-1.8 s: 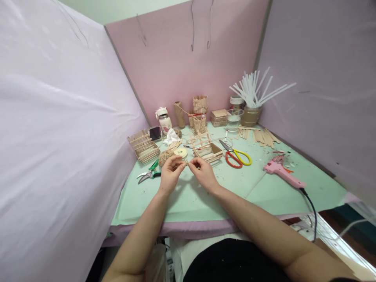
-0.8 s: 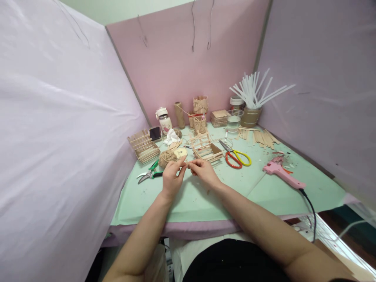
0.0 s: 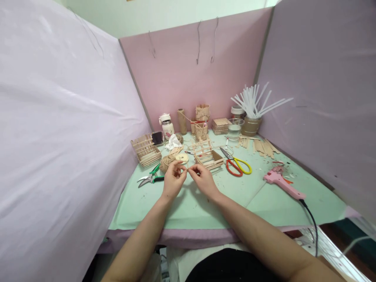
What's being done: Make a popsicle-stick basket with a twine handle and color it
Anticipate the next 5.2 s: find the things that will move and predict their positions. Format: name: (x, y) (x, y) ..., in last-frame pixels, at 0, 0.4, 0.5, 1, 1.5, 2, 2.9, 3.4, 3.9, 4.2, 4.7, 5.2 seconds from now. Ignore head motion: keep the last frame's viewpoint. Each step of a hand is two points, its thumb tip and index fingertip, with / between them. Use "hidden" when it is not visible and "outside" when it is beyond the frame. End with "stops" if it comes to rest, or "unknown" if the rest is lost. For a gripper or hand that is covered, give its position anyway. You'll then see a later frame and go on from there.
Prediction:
left hand: (187, 170)/(183, 162) (188, 169)/(183, 163) (188, 169)/(184, 163) (188, 169)/(182, 163) (188, 171)/(184, 168) (188, 169)/(184, 169) (190, 171)/(189, 173) (190, 173)/(192, 176) (189, 171)/(191, 171) (190, 173)/(193, 175) (193, 175)/(195, 178) (180, 166)/(182, 167)

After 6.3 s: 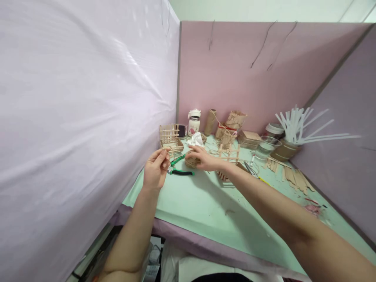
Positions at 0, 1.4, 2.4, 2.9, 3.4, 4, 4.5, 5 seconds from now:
short jute twine strands: (168, 150) (219, 175) (219, 178) stops
left hand: (167, 150)/(169, 149) (218, 178)/(220, 176) (218, 182)/(219, 181) (219, 182)/(221, 183) (215, 179)/(216, 180) (217, 178)/(216, 180) (217, 179)/(217, 180) (218, 178)/(214, 180)
right hand: (196, 163)/(186, 156) (222, 180)/(221, 175) (222, 176)/(221, 180) (221, 177)/(221, 180) stops

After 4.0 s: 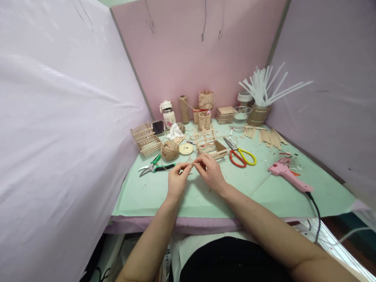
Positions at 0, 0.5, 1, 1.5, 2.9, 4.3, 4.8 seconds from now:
left hand: (192, 165)/(192, 166) (192, 166)/(193, 166) (192, 165)/(190, 167) (191, 164)/(190, 167) (198, 170)/(197, 169) (192, 167)/(193, 169) (191, 166)/(192, 167)

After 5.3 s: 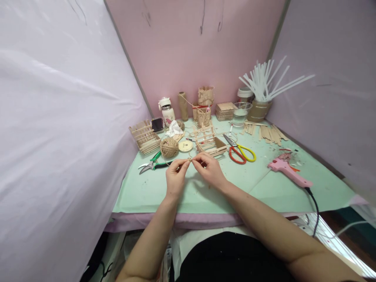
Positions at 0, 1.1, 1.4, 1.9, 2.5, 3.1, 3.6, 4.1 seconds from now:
right hand: (194, 161)/(192, 163) (201, 160)/(202, 162) (199, 158)/(198, 159) (193, 162)/(191, 164) (196, 160)/(192, 161) (194, 162)/(191, 163) (194, 158)/(194, 160) (195, 159)/(195, 162)

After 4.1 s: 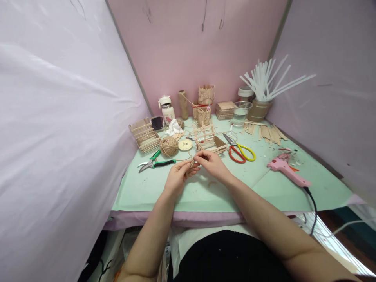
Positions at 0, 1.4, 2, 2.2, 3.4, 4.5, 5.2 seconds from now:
left hand: (193, 162)/(196, 161) (190, 163)/(190, 163) (191, 162)/(190, 163) (191, 163)/(191, 164) (191, 163)/(190, 166) (193, 164)/(194, 162) (192, 163)/(191, 158)
right hand: (195, 158)/(195, 160) (192, 160)/(192, 162) (193, 160)/(192, 163) (193, 161)/(191, 162) (193, 164)/(191, 167) (195, 157)/(195, 160) (191, 159)/(193, 163)

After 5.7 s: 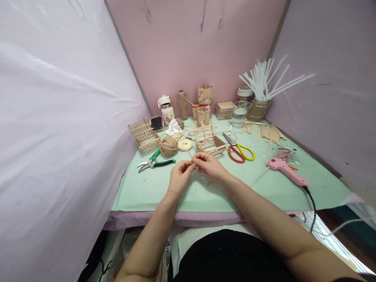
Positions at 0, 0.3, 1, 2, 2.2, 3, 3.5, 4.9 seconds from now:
left hand: (196, 165)/(194, 164) (197, 167)/(197, 167) (190, 163)/(192, 161) (191, 164)/(195, 161) (193, 164)/(195, 163) (193, 179)/(196, 176) (193, 163)/(190, 165) (191, 165)/(190, 167)

